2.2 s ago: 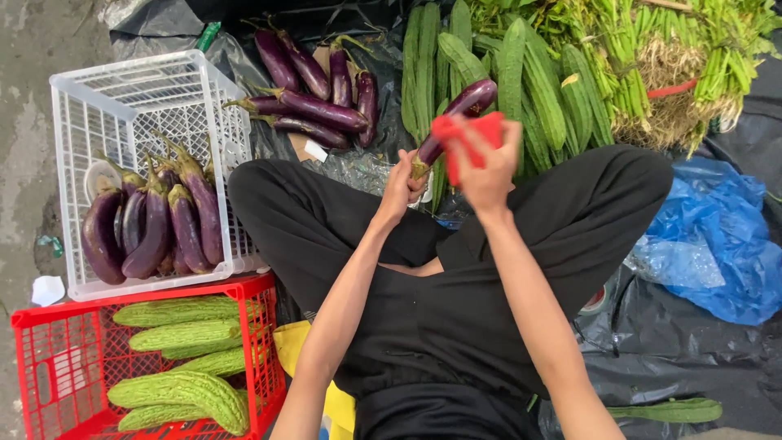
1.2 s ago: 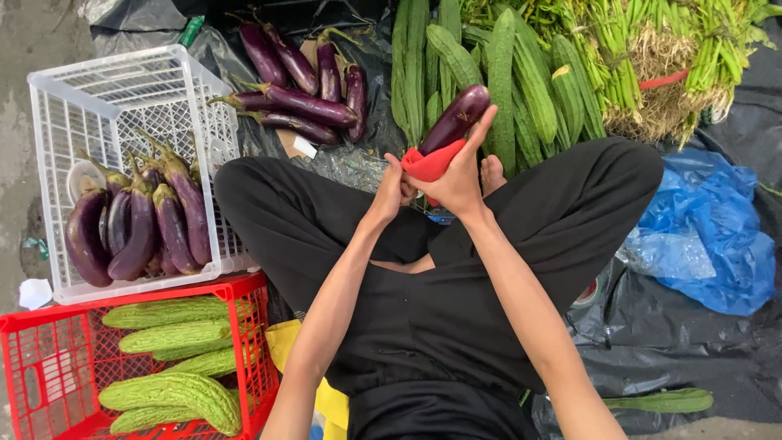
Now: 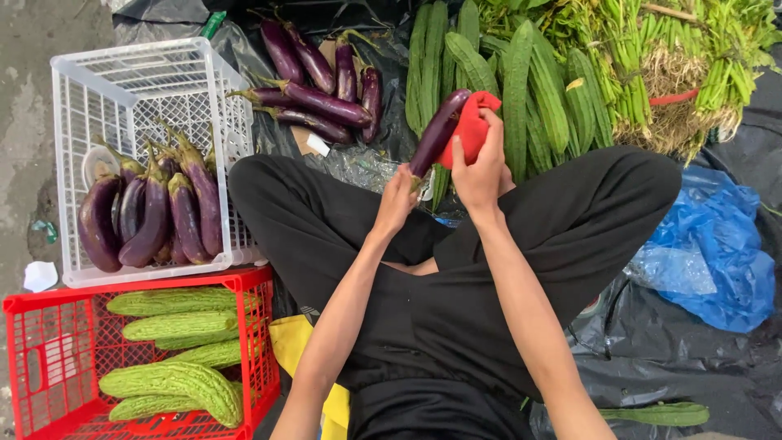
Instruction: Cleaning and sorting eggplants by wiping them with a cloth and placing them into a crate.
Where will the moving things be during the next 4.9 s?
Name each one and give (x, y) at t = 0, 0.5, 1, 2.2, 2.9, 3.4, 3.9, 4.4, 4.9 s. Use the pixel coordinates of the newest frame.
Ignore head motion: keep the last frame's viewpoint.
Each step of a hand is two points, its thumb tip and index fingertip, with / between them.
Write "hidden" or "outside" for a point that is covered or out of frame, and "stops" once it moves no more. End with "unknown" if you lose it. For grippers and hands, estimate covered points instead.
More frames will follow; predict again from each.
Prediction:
purple eggplant: (436, 133) (433, 125) (439, 126) (412, 202) (407, 168) (415, 174) (434, 209) (425, 199) (407, 168)
red cloth: (472, 126) (436, 149) (417, 171) (439, 191) (422, 174) (425, 181) (469, 164) (457, 166) (441, 175)
left hand: (400, 163)/(425, 173) (382, 162)/(427, 168) (401, 156)/(411, 195) (425, 161)/(421, 161) (398, 158)/(404, 145) (389, 159)/(414, 140) (434, 185)/(448, 168) (433, 174)/(438, 157) (389, 158)/(417, 158)
right hand: (456, 136)/(478, 108) (421, 157)/(427, 151) (416, 171)/(409, 155) (430, 136)/(430, 153) (407, 167)/(434, 133) (404, 175)/(440, 125) (466, 140)/(465, 144) (445, 148)/(450, 151) (425, 169)/(432, 145)

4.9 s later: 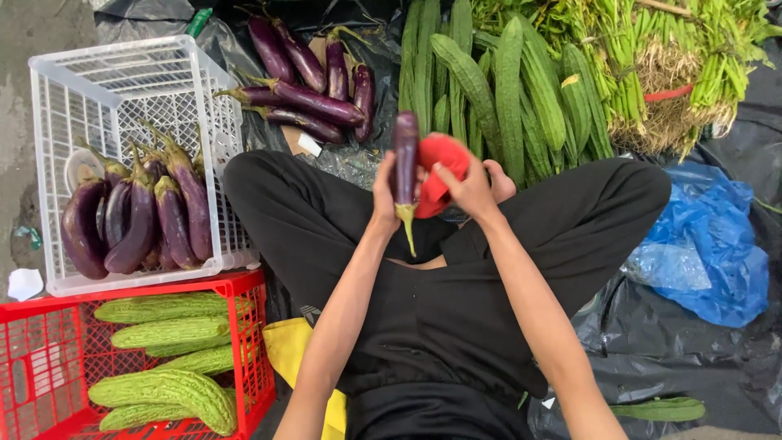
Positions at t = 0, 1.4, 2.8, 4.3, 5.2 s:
purple eggplant: (406, 165) (400, 154) (404, 161) (428, 191) (414, 189)
red cloth: (440, 171) (452, 154) (431, 175) (452, 147) (439, 144)
left hand: (387, 154)/(415, 154) (424, 172)/(391, 127) (408, 157)/(401, 132) (389, 156)/(441, 169) (397, 160)/(427, 159)
right hand: (424, 165)/(431, 141) (491, 134)/(460, 130) (430, 163)/(430, 155) (434, 187)/(438, 160) (433, 154)/(421, 146)

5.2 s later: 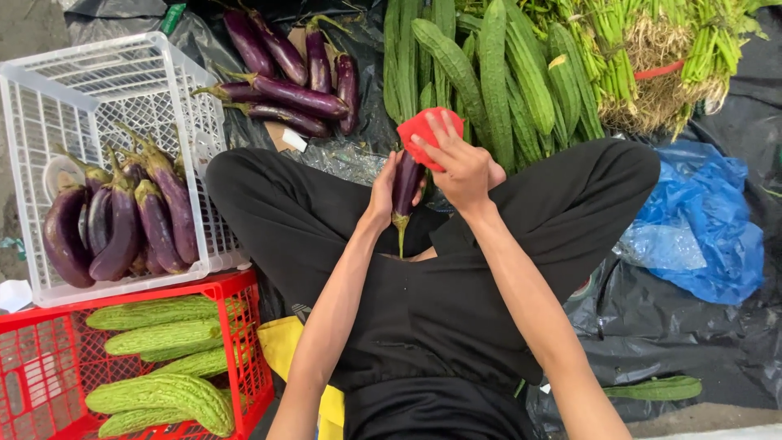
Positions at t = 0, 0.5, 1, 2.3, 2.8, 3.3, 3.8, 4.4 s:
purple eggplant: (407, 181) (389, 153) (417, 173) (421, 181) (382, 147) (410, 174) (426, 190) (427, 192)
red cloth: (429, 134) (401, 190) (433, 149) (454, 143) (404, 199) (424, 171) (465, 159) (472, 153)
left hand: (388, 152)/(419, 150) (368, 147)/(390, 156) (413, 151)/(418, 137) (417, 164)/(427, 148) (359, 142)/(388, 143) (406, 150)/(419, 160) (430, 168)/(442, 160) (429, 163)/(445, 164)
right hand: (424, 144)/(411, 137) (381, 208)/(379, 180) (417, 151)/(422, 111) (455, 128)/(440, 108) (377, 246)/(366, 217) (402, 163)/(406, 137) (446, 137)/(448, 138) (457, 128)/(452, 129)

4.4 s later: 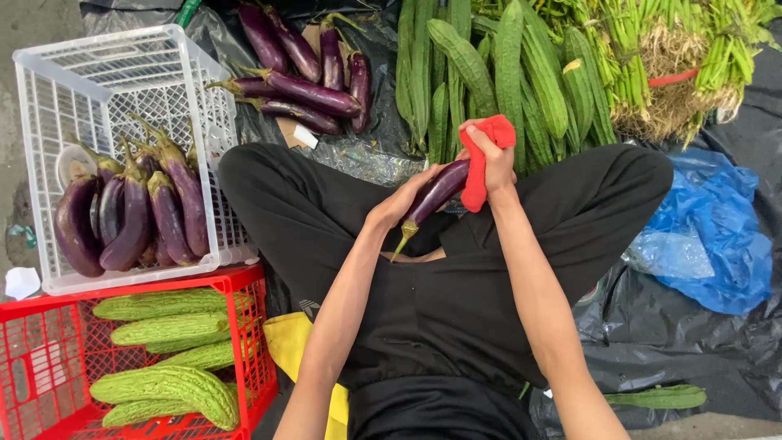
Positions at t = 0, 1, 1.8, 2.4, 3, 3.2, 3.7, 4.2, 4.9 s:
purple eggplant: (437, 192) (406, 153) (438, 170) (430, 172) (419, 178) (420, 180) (417, 165) (424, 172) (419, 162)
red cloth: (484, 154) (404, 211) (475, 138) (467, 145) (461, 153) (463, 157) (468, 162) (475, 144) (416, 190)
left hand: (441, 163)/(456, 165) (385, 145)/(416, 158) (429, 158)/(441, 131) (428, 161)/(434, 127) (416, 160)/(434, 136) (420, 164)/(434, 136) (403, 154)/(429, 146) (408, 156)/(431, 132) (411, 158)/(416, 127)
right hand: (470, 129)/(465, 129) (390, 215)/(399, 208) (466, 119)/(476, 130) (455, 134)/(450, 128) (447, 159)/(449, 135) (449, 159)/(450, 137) (484, 127)/(460, 134) (473, 104)/(485, 104) (404, 185)/(407, 146)

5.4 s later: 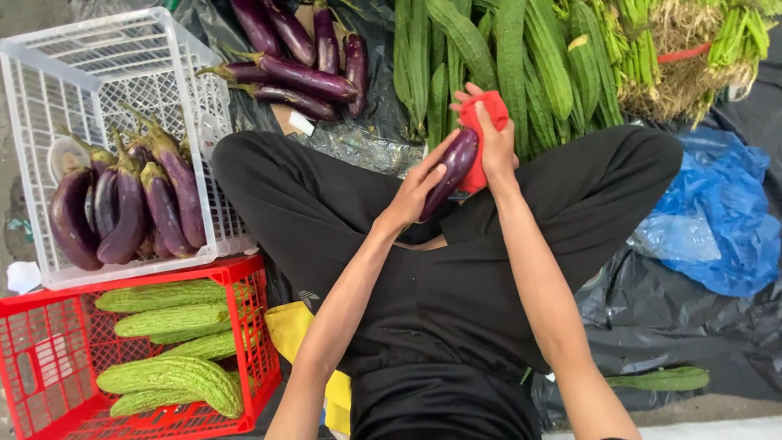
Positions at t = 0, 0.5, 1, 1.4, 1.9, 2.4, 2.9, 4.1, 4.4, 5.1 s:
purple eggplant: (448, 171) (437, 164) (421, 161) (389, 137) (401, 140) (391, 144) (391, 140) (383, 141) (385, 140) (401, 148)
red cloth: (481, 134) (464, 133) (445, 117) (416, 153) (421, 165) (433, 132) (429, 153) (433, 139) (431, 140) (419, 146)
left hand: (447, 166)/(457, 133) (427, 149)/(444, 123) (416, 145)/(425, 114) (372, 128)/(390, 126) (388, 132)/(399, 121) (375, 136)/(382, 108) (414, 139)/(375, 101) (403, 132)/(365, 109) (403, 131)/(363, 108) (424, 148)/(383, 109)
right hand: (478, 104)/(471, 85) (496, 95)/(449, 100) (443, 129)/(445, 87) (392, 207)/(379, 183) (416, 164)/(413, 127) (440, 137)/(453, 129) (414, 179)/(425, 137) (442, 142)/(451, 112) (443, 141)/(441, 118) (415, 150)/(425, 141)

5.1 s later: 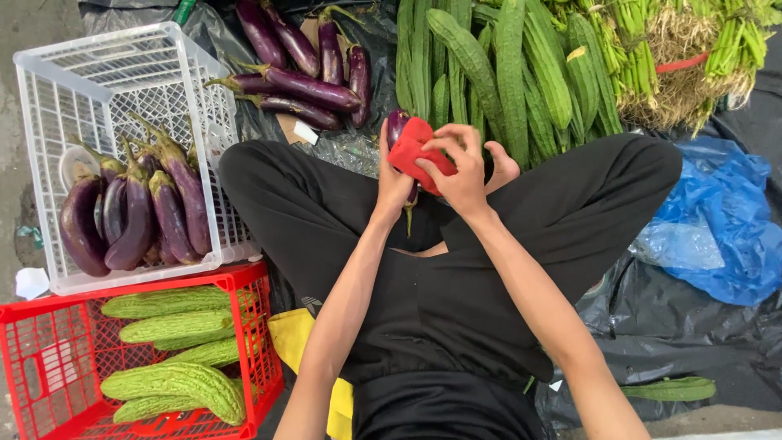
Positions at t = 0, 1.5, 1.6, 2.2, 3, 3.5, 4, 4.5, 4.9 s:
purple eggplant: (401, 156) (416, 153) (407, 151) (408, 156) (394, 146) (423, 186) (432, 184) (393, 145) (402, 148)
red cloth: (418, 154) (450, 157) (465, 149) (447, 145) (401, 175) (440, 159) (471, 157) (421, 170) (408, 184)
left hand: (423, 157)/(383, 120) (434, 157)/(407, 117) (421, 150)/(390, 115) (375, 144)/(399, 111) (367, 147)/(383, 131) (402, 151)/(430, 128) (393, 156)/(449, 155) (380, 146)/(380, 122) (389, 146)/(385, 123)
right hand: (414, 158)/(424, 149) (442, 140)/(441, 128) (466, 128)/(467, 114) (465, 124)/(456, 100) (385, 190)/(381, 166) (437, 144)/(433, 129) (448, 130)/(445, 133) (412, 148)/(414, 129) (397, 170)/(405, 155)

